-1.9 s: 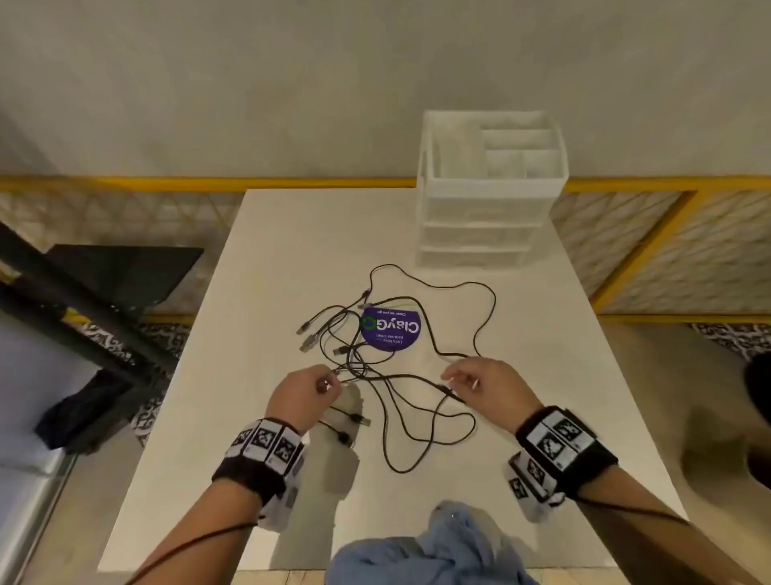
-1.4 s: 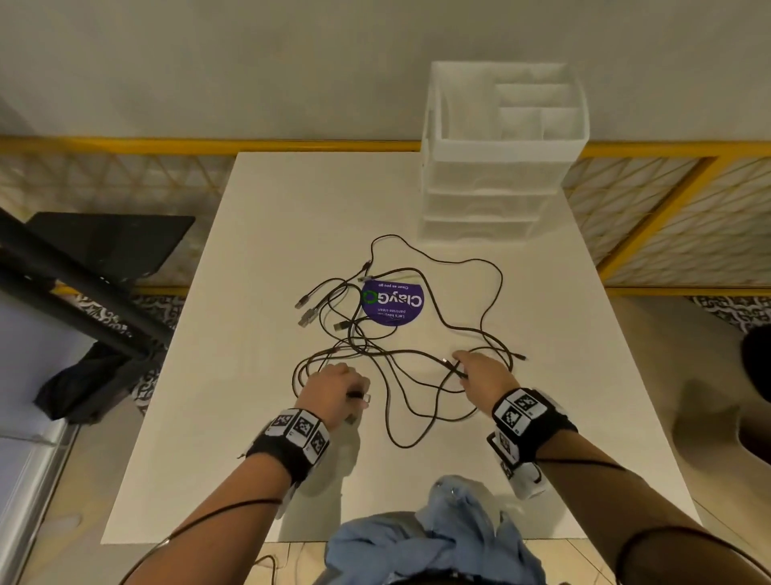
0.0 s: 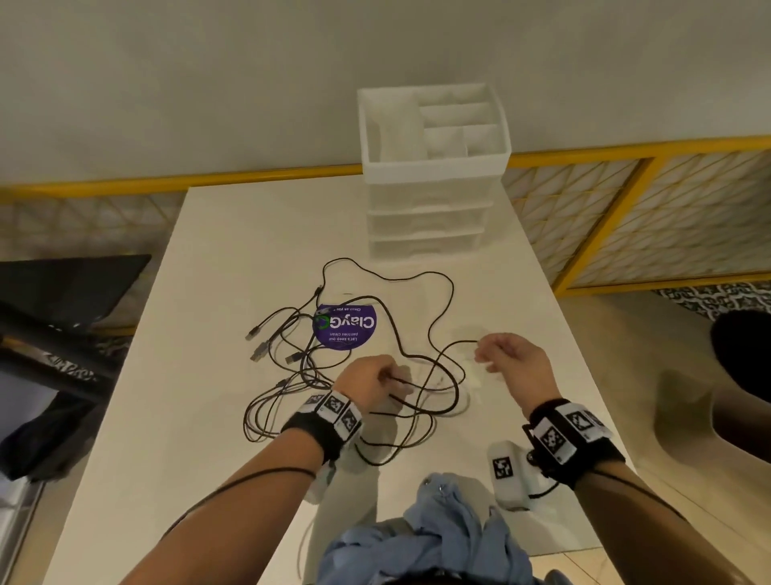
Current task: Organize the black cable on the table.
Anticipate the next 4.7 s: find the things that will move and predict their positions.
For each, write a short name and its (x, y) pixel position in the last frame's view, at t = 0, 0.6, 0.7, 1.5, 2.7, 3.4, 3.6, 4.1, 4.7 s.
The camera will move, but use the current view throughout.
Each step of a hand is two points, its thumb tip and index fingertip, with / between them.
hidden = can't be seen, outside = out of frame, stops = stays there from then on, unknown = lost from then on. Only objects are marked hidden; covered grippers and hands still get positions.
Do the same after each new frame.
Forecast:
bunch of black USB cables: (355, 359) (360, 374) (355, 375) (327, 372) (320, 363) (320, 354) (321, 356) (319, 377) (328, 385)
left hand: (395, 382)/(395, 379) (264, 270)/(268, 268) (250, 291)/(251, 290) (261, 334)/(260, 342) (272, 277)/(279, 273) (267, 283)/(284, 288) (229, 276)/(244, 279) (213, 311)/(233, 313) (281, 371)/(274, 366)
right hand: (486, 348)/(480, 347) (459, 284)/(444, 281) (434, 285)/(426, 286) (355, 309)/(362, 307) (348, 301)/(355, 303) (346, 252)/(336, 256) (360, 261)/(347, 256) (391, 321)/(406, 315) (340, 332)/(352, 345)

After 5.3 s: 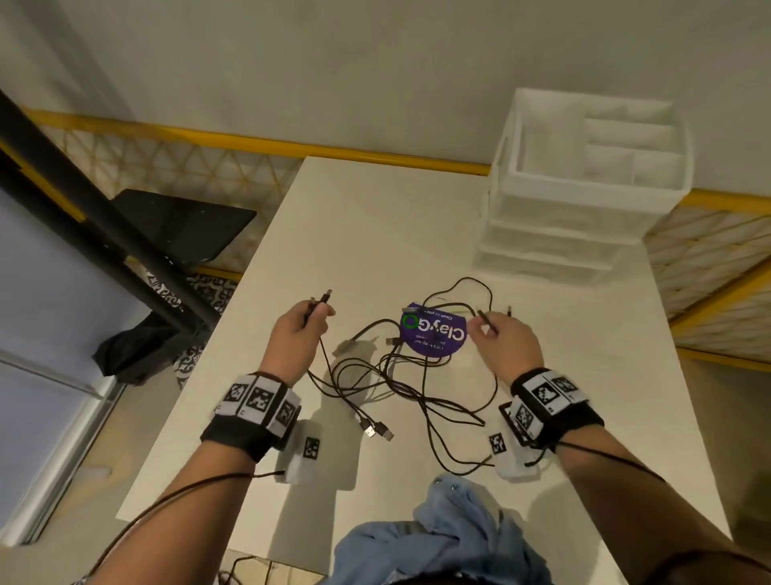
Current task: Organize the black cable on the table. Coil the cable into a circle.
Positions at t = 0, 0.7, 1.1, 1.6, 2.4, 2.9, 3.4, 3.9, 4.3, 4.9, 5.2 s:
bunch of black USB cables: (407, 388) (409, 384) (414, 372) (447, 378) (445, 375) (448, 379) (449, 380) (451, 378) (453, 391) (462, 395) (469, 400)
left hand: (324, 303)/(335, 312) (349, 302)/(355, 316) (375, 257)/(396, 264) (436, 251)/(463, 238) (436, 263)/(449, 253) (430, 259)/(438, 250) (447, 268)/(473, 254) (491, 297)/(487, 273) (455, 261)/(479, 257) (456, 271)/(471, 268) (480, 287)/(469, 339)
right hand: (474, 320)/(473, 326) (434, 323)/(424, 302) (421, 274)/(412, 286) (464, 286)/(449, 300) (454, 300)/(451, 294) (441, 311)/(443, 323) (453, 311)/(447, 294) (444, 314)/(431, 310) (438, 316)/(425, 306) (457, 319)/(451, 337) (461, 321)/(471, 337)

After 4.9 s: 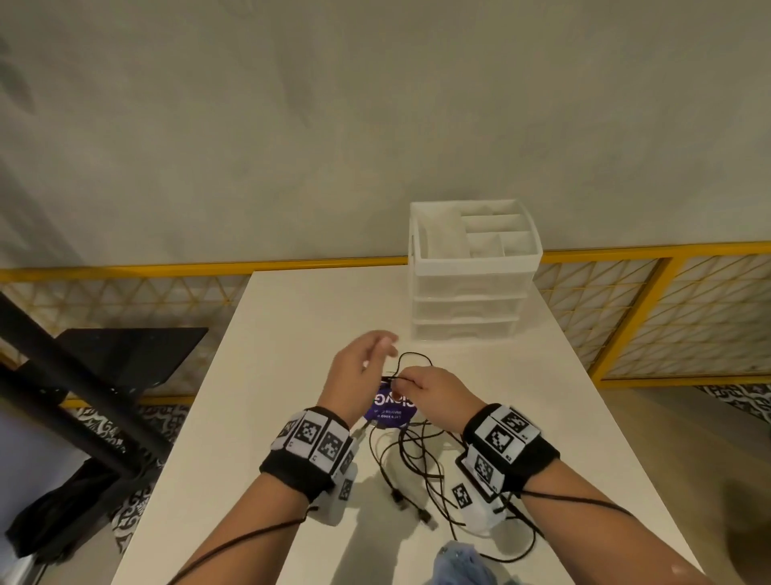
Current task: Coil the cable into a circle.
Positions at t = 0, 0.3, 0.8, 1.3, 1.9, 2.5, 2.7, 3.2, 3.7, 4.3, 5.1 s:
bunch of black USB cables: (412, 444) (418, 447) (418, 402) (409, 413) (405, 420) (417, 422) (422, 420) (419, 415) (409, 418) (384, 386) (383, 409)
left hand: (384, 339)/(396, 335) (405, 348)/(408, 393) (361, 316)/(371, 355) (369, 325)/(392, 352) (377, 334)/(413, 354) (400, 345)/(406, 340) (397, 338)/(405, 364) (377, 325)/(379, 367) (375, 340)/(401, 359) (299, 298)/(329, 332) (392, 340)/(391, 378)
right hand: (396, 379)/(395, 397) (398, 379)/(410, 392) (430, 341)/(411, 353) (399, 350)/(397, 383) (388, 368)/(394, 413) (403, 355)/(394, 372) (411, 337)/(393, 364) (410, 343)/(403, 373) (388, 356)/(392, 402) (409, 424)/(425, 441) (390, 379)/(393, 394)

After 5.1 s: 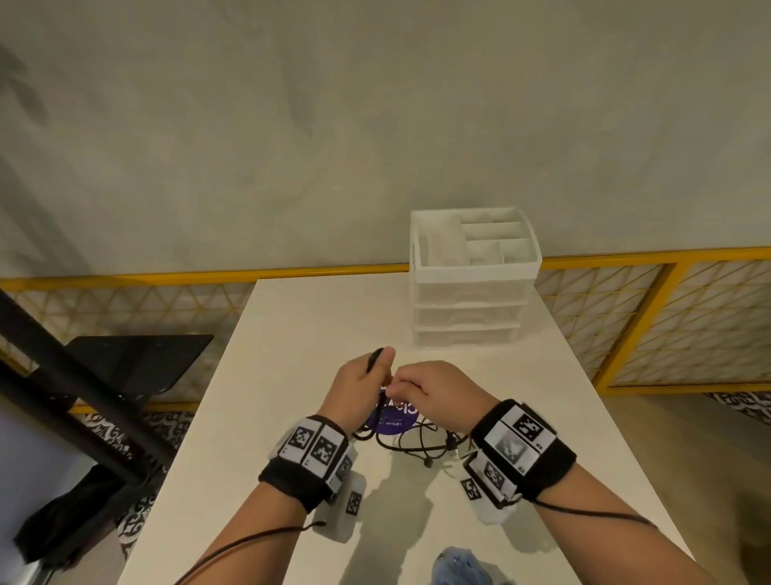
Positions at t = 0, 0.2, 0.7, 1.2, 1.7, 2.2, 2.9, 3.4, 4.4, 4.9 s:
bunch of black USB cables: (381, 416) (385, 413) (386, 404) (384, 386) (381, 375) (369, 378) (356, 362) (341, 368) (351, 363) (355, 379)
left hand: (391, 348)/(389, 385) (388, 346)/(398, 384) (398, 344)/(390, 377) (405, 357)/(411, 356) (370, 333)/(389, 351) (341, 305)/(362, 329) (305, 285)/(337, 308) (355, 324)/(361, 328) (370, 323)/(367, 323) (387, 346)/(384, 347)
right hand: (388, 386)/(391, 401) (383, 378)/(396, 365) (409, 351)/(406, 350) (400, 358)/(391, 366) (384, 371)/(389, 402) (384, 387)/(388, 411) (383, 410)/(379, 398) (380, 407)/(384, 419) (412, 370)/(404, 361) (421, 357)/(411, 356)

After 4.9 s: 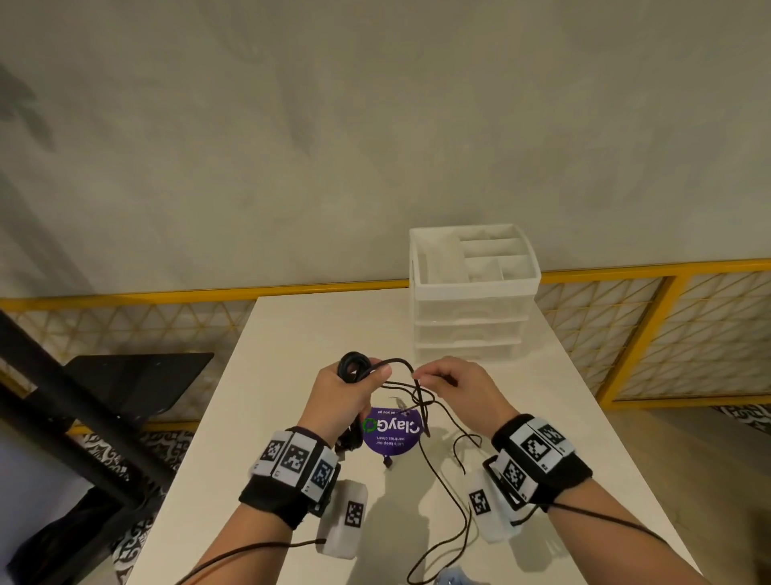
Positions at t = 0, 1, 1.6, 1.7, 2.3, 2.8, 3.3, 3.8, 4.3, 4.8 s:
bunch of black USB cables: (355, 400) (356, 398) (369, 396) (364, 398) (378, 397) (363, 390) (368, 390) (357, 386) (359, 400) (377, 423)
left hand: (387, 366)/(384, 367) (380, 359)/(379, 358) (397, 360)/(395, 376) (387, 352)/(394, 373) (420, 388)/(412, 383) (375, 351)/(388, 367) (371, 342)/(386, 366) (326, 311)/(349, 342) (391, 350)/(380, 382) (403, 368)/(398, 405)
right hand: (422, 377)/(411, 376) (420, 382)/(420, 380) (397, 384)/(388, 353) (407, 373)/(389, 367) (417, 360)/(405, 361) (399, 378)/(390, 401) (394, 378)/(399, 418) (399, 413)/(400, 441) (398, 441)/(392, 435) (384, 438)/(390, 426)

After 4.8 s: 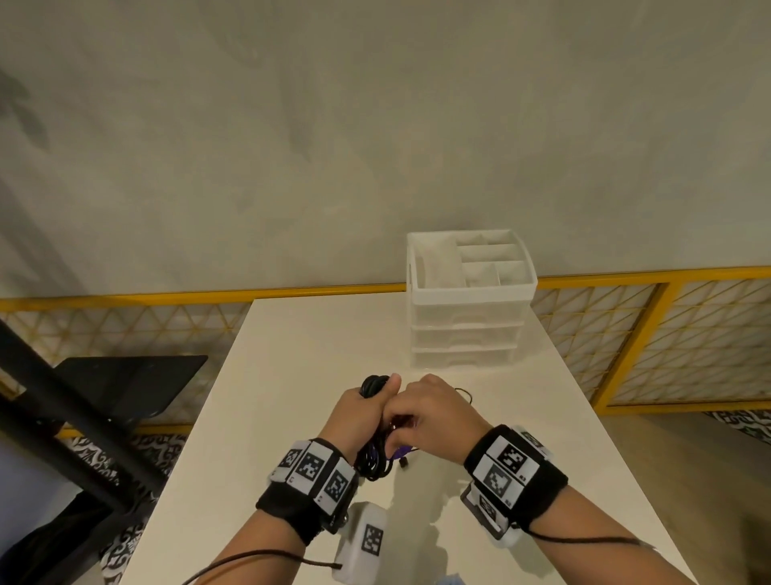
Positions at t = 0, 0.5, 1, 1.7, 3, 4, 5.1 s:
bunch of black USB cables: (373, 428) (373, 435) (368, 434) (367, 432) (326, 375) (363, 393) (366, 389)
left hand: (401, 373)/(395, 410) (408, 384)/(403, 414) (415, 404)/(388, 428) (409, 383)/(395, 409) (335, 326)/(333, 344) (383, 365)/(378, 380) (383, 352)/(380, 375)
right hand: (381, 443)/(387, 431) (377, 447)/(390, 389) (406, 409)/(404, 399) (410, 385)/(399, 372) (408, 417)/(402, 420) (391, 374)/(391, 362) (396, 389)/(380, 386)

